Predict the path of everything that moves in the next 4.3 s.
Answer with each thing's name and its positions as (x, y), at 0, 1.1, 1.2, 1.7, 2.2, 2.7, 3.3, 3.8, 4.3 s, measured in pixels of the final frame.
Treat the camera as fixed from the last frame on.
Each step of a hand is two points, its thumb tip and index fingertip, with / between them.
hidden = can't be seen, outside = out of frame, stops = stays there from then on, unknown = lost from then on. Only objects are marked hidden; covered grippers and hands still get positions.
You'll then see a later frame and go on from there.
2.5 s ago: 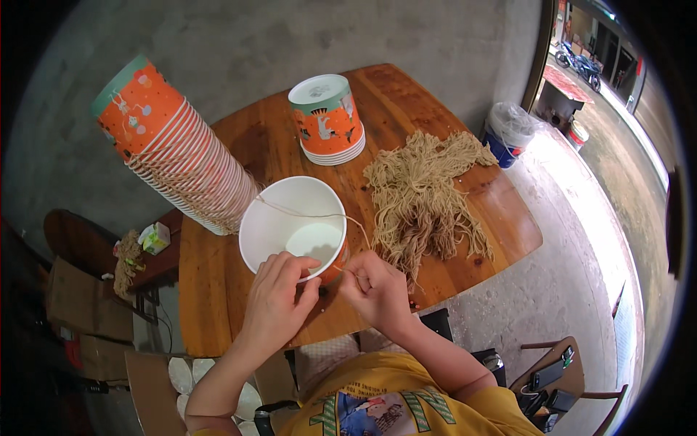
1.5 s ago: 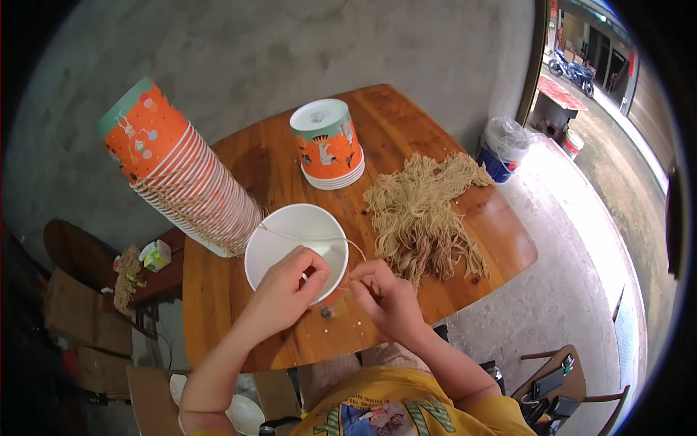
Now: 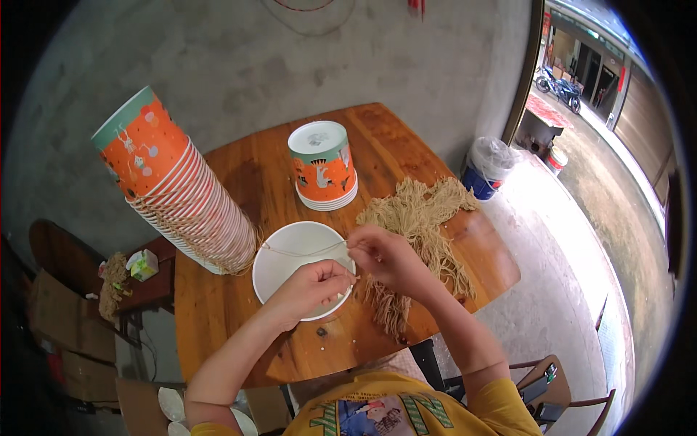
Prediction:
piece of tan twine: (327, 250) (358, 268) (359, 267) (355, 266) (359, 263) (354, 266) (357, 269) (358, 273) (353, 277)
left hand: (348, 283)/(354, 284) (343, 278)/(347, 268) (342, 280)/(345, 269) (342, 281)/(345, 266) (346, 280)/(357, 255) (344, 281)/(345, 276) (345, 278)/(340, 268) (347, 278)/(343, 255) (351, 283)/(352, 258)
right hand: (354, 258)/(355, 251) (363, 293)/(353, 280) (363, 292)/(352, 281) (365, 292)/(354, 277) (361, 281)/(363, 275) (359, 286)/(362, 280) (356, 287)/(363, 282) (361, 280)/(367, 272) (364, 288)/(362, 274)

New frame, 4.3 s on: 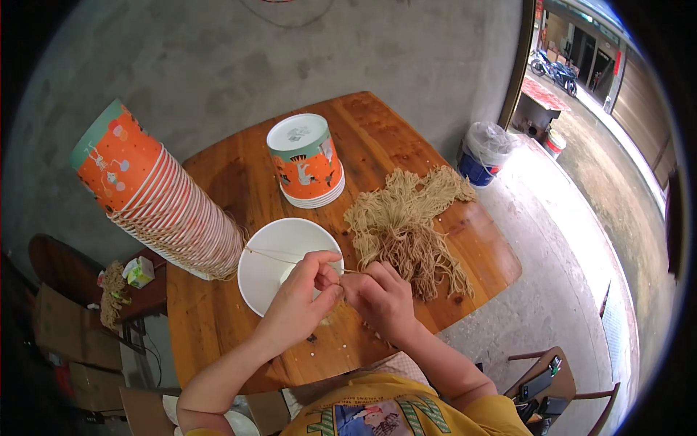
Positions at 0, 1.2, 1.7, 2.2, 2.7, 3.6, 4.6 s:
orange Halloween paper bucket: (291, 267) (292, 268) (292, 269) (289, 264) (294, 260) (333, 241) (318, 245)
piece of tan twine: (338, 282) (343, 269) (344, 277) (337, 279) (326, 280) (343, 276) (346, 277)
left hand: (335, 288)/(335, 261) (328, 280)/(326, 281) (333, 286)/(333, 281) (318, 288)/(326, 277) (326, 326)/(328, 317) (318, 291)/(322, 292) (326, 314)/(333, 309)
right hand: (351, 292)/(346, 279) (352, 299)/(354, 288) (347, 295)/(352, 288) (341, 303)/(349, 300) (347, 317)/(351, 310) (336, 323)/(337, 317) (342, 322)/(344, 315)

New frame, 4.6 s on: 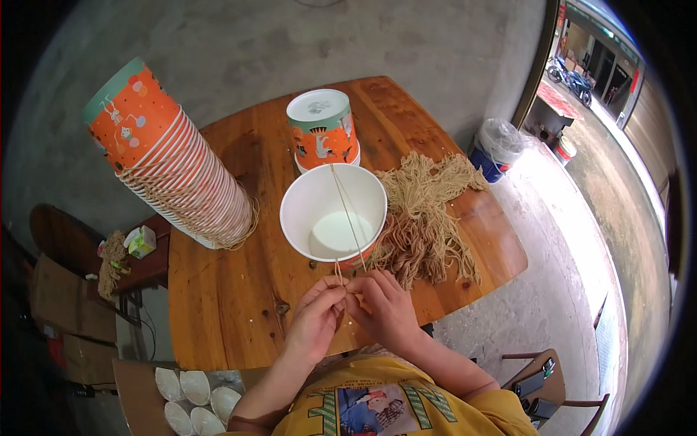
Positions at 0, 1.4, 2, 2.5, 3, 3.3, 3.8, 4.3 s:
orange Halloween paper bucket: (334, 216) (337, 215) (331, 210) (259, 231) (115, 91) (67, 61) (102, 93) (122, 113)
piece of tan twine: (359, 251) (346, 249) (363, 199) (294, 142) (186, 63) (127, 26) (123, 162) (144, 185)
left hand: (336, 287)/(344, 283) (326, 258)/(334, 261) (291, 258)/(288, 228) (245, 290)/(198, 273) unknown
right hand: (352, 297)/(355, 289) (353, 312)/(340, 299) (378, 239)/(373, 217) (300, 133)/(317, 149) outside/(153, 10) outside (131, 71)/(144, 53) (161, 102)/(164, 83)

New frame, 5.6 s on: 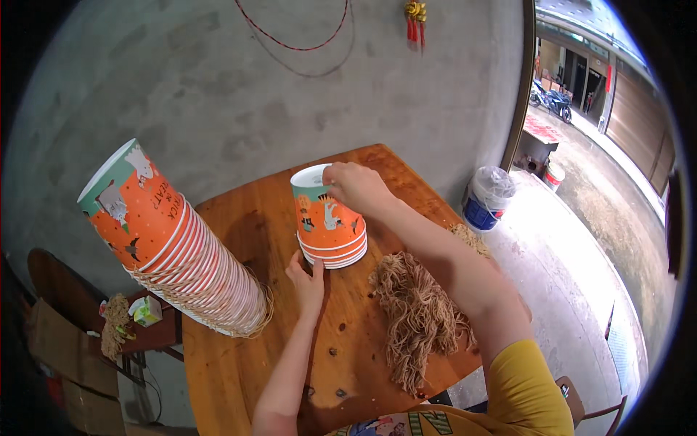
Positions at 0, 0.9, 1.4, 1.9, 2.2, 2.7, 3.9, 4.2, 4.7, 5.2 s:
orange Halloween paper bucket: (327, 207) (336, 295) (331, 329) (325, 329) stops
piece of tan twine: hidden hidden hidden hidden hidden (450, 324) (358, 389) (354, 388) (357, 395) (354, 362)
left hand: (318, 258)/(297, 252) (324, 328)/(323, 320) (346, 365)/(349, 348) (399, 376)/(407, 364) (407, 363)/(411, 349) (400, 364)/(398, 359) (352, 390)/(355, 403) (351, 392)/(353, 402) (352, 399)/(345, 397) (339, 368)/(339, 355)
right hand: (334, 188)/(332, 181) (453, 279)/(449, 269) (424, 302)/(427, 295) (441, 319)/(444, 318) (445, 340)/(447, 336) (482, 301)/(480, 303) (364, 398)/(367, 394) (363, 395)/(364, 391) (363, 396)/(365, 395) (357, 367)/(364, 362)

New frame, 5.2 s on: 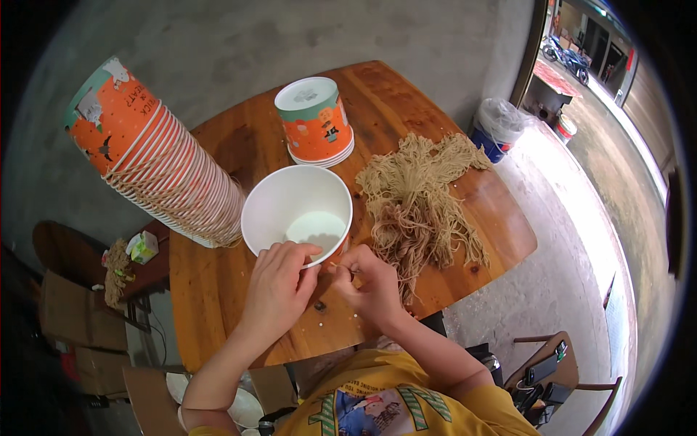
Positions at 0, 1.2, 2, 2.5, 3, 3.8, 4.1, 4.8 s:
orange Halloween paper bucket: (298, 220) (300, 216) (290, 237) stops
piece of tan twine: (332, 265) (335, 252) (326, 245) (338, 247) (356, 238) (345, 244) (349, 250) (338, 250)
left hand: (313, 269)/(313, 252) (329, 247)/(326, 250) (328, 252)/(329, 229) (333, 237)/(337, 238) (346, 241)/(349, 247) (337, 244)/(344, 237) (335, 249)/(340, 230) (333, 256)/(330, 248)
right hand: (335, 272)/(343, 265) (336, 257)/(344, 252) (333, 240)/(330, 247) (353, 231)/(348, 247) (365, 203)/(354, 216) (356, 252)/(354, 245) (362, 240)/(364, 231) (346, 251)/(352, 246)

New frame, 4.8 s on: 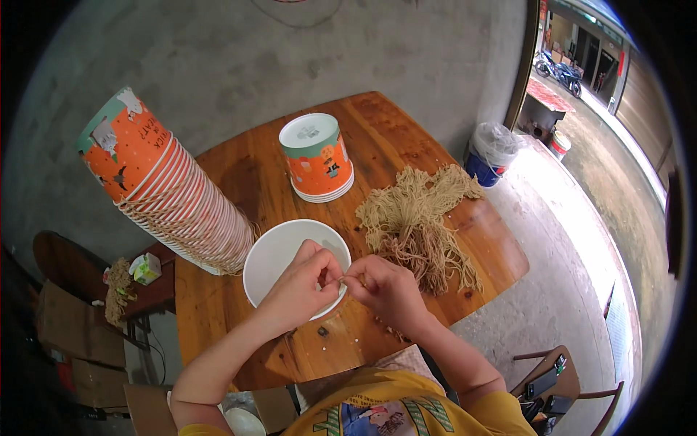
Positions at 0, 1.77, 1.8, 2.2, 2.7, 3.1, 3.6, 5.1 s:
left hand: (336, 286)/(334, 279) (342, 282)/(337, 262) (342, 282)/(338, 262) (341, 283)/(341, 269) (333, 281)/(333, 278) (339, 282)/(334, 278) (339, 282)/(337, 278) (328, 281)/(325, 280)
right hand: (349, 281)/(353, 277) (352, 287)/(352, 280) (352, 286)/(352, 280) (352, 282)/(355, 277) (355, 284)/(356, 279) (354, 287)/(355, 283) (353, 300)/(356, 300) (348, 299)/(356, 283)

